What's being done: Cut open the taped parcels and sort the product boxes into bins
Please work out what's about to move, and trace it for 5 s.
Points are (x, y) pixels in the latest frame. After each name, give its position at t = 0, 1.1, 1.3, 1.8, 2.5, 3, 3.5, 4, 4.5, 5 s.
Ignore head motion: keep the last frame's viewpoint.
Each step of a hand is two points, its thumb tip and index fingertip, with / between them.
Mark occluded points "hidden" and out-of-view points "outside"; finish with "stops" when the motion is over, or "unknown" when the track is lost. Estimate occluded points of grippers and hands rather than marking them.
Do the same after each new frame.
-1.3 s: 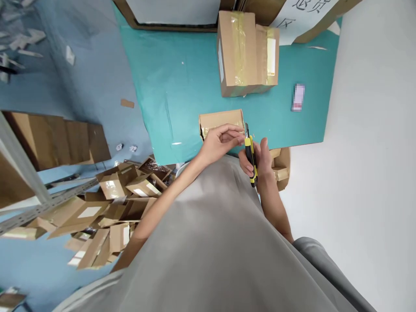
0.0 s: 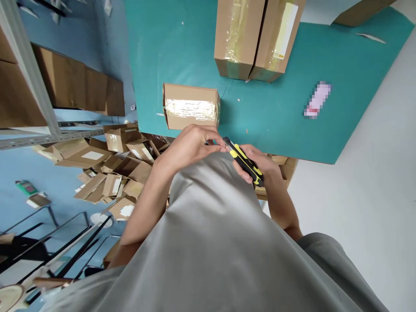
small taped cardboard parcel: (191, 107) (191, 107) (191, 107) (190, 111) (183, 105) (175, 105) (205, 105) (205, 105) (204, 104) (208, 107)
yellow and black utility knife: (244, 162) (201, 144) (213, 133) (212, 126) (218, 124) (209, 119) (235, 117) (175, 105) (173, 98) (253, 121)
left hand: (231, 149)/(225, 149) (119, 103)/(116, 102) (79, 76)/(79, 81) (128, 81)/(146, 87) (164, 105)/(161, 80) (139, 96)/(142, 88) (175, 101)/(181, 90) (183, 110)/(187, 94) (183, 109)/(186, 93) (182, 107)/(185, 92)
right hand: (245, 148)/(231, 160) (211, 120)/(204, 123) (213, 111)/(223, 113) (209, 109)/(219, 119) (216, 110)/(221, 115) (203, 111)/(212, 117) (231, 106)/(237, 110) (185, 107)/(192, 109) (185, 102)/(191, 106) (240, 121)/(241, 124)

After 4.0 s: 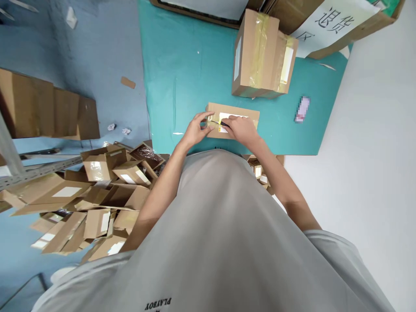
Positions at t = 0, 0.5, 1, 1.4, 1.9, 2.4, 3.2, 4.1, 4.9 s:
small taped cardboard parcel: (233, 121) (232, 121) (232, 123) (232, 126) (215, 121) (233, 126) (234, 130) (237, 128) (231, 127)
yellow and black utility knife: (225, 125) (220, 120) (275, 130) (270, 137) (264, 132) stops
clear bubble wrap sheet: hidden hidden hidden hidden hidden hidden (237, 123) (237, 123) (227, 124)
left hand: (215, 128)/(214, 113) (215, 127)/(213, 113) (214, 124)/(211, 111) (214, 123)/(209, 111) (195, 113)/(187, 107) (211, 124)/(205, 122) (226, 140)/(215, 115) (221, 132)/(213, 121) (223, 124)/(227, 119)
right hand: (224, 125)/(224, 126) (221, 121)/(220, 123) (261, 131)/(260, 133) (267, 138)/(263, 137) (262, 130)/(264, 126) (254, 128)/(253, 128) (257, 119)/(257, 116) (263, 127)/(267, 120) (243, 127)/(239, 122)

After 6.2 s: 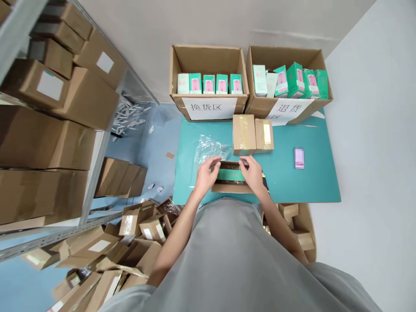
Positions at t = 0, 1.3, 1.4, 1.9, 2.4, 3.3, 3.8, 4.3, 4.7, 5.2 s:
green and pink product box: (230, 175) (236, 167) (235, 163) (227, 163) (224, 176) (241, 211) (246, 208) (251, 212) (256, 209) (260, 212)
left hand: (219, 164)/(221, 158) (221, 168)/(214, 151) (219, 165)/(212, 153) (222, 184)/(221, 176) (222, 201)/(213, 189) (243, 235)/(228, 225) (240, 230)/(230, 223) (255, 237)/(234, 222) (248, 230)/(237, 220) (261, 239)/(240, 222)
right hand: (239, 162)/(236, 158) (243, 181)/(246, 168) (241, 178)/(243, 168) (225, 181)/(225, 174) (219, 194)/(233, 173) (239, 226)/(248, 197) (249, 223)/(252, 194) (249, 223)/(260, 192) (261, 217)/(265, 191) (259, 214)/(268, 188)

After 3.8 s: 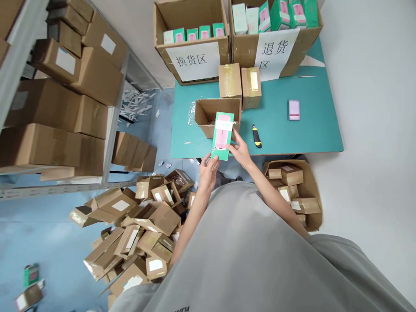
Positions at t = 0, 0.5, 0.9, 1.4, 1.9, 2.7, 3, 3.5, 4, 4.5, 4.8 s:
green and pink product box: (222, 136) (227, 138) (233, 137) (237, 139) (235, 141) (238, 141) (230, 141) (223, 146) (223, 143) (219, 141) (227, 139)
left hand: (217, 155)/(210, 154) (231, 159)/(213, 150) (224, 155)/(218, 153) (236, 161)/(217, 149) (231, 158)/(219, 153) (221, 153)/(220, 158) (214, 153)/(208, 152) (213, 128)/(218, 128) (201, 118)/(204, 120) (211, 124)/(207, 124) (221, 121)/(214, 117)
right hand: (222, 144)/(230, 125) (223, 146)/(237, 122) (236, 140)/(243, 123) (234, 139)/(248, 123) (236, 138)/(252, 123) (240, 137)/(252, 124) (247, 136)/(247, 136) (224, 167)/(231, 159) (237, 156)/(234, 154) (233, 154)/(237, 145) (230, 159)/(236, 145)

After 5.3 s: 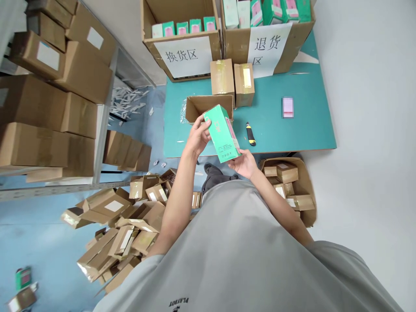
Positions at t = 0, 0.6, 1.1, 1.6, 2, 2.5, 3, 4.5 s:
green and pink product box: (222, 133) (222, 132) (219, 126) (215, 111) (199, 129) (213, 106) (219, 109) (191, 17)
left hand: (211, 120)/(210, 115) (217, 119)/(206, 109) (209, 137)/(206, 130) (184, 114)/(188, 100) (166, 86)/(175, 85) (157, 76)/(165, 74) (167, 73)/(177, 80) (201, 36)/(199, 37)
right hand: (235, 148)/(230, 150) (222, 148)/(230, 136) (216, 135)/(221, 126) (187, 93)/(199, 76) (164, 134)/(169, 123) (206, 82)/(200, 91) (214, 92)/(209, 94) (205, 25)/(204, 23)

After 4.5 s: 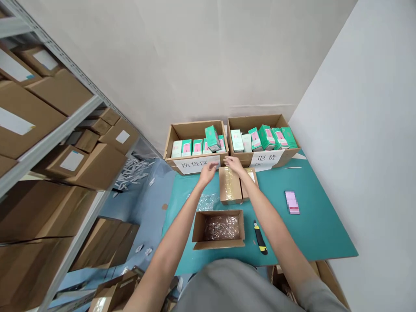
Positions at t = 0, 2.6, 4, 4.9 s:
clear bubble wrap sheet: (207, 202) (203, 204) (223, 229) (222, 230)
left hand: (219, 165)/(218, 164) (206, 216)/(203, 200) (214, 231)/(218, 225) (199, 230)/(206, 228)
right hand: (223, 157)/(222, 154) (249, 223)/(250, 221) (232, 230)/(229, 225) (244, 225)/(237, 227)

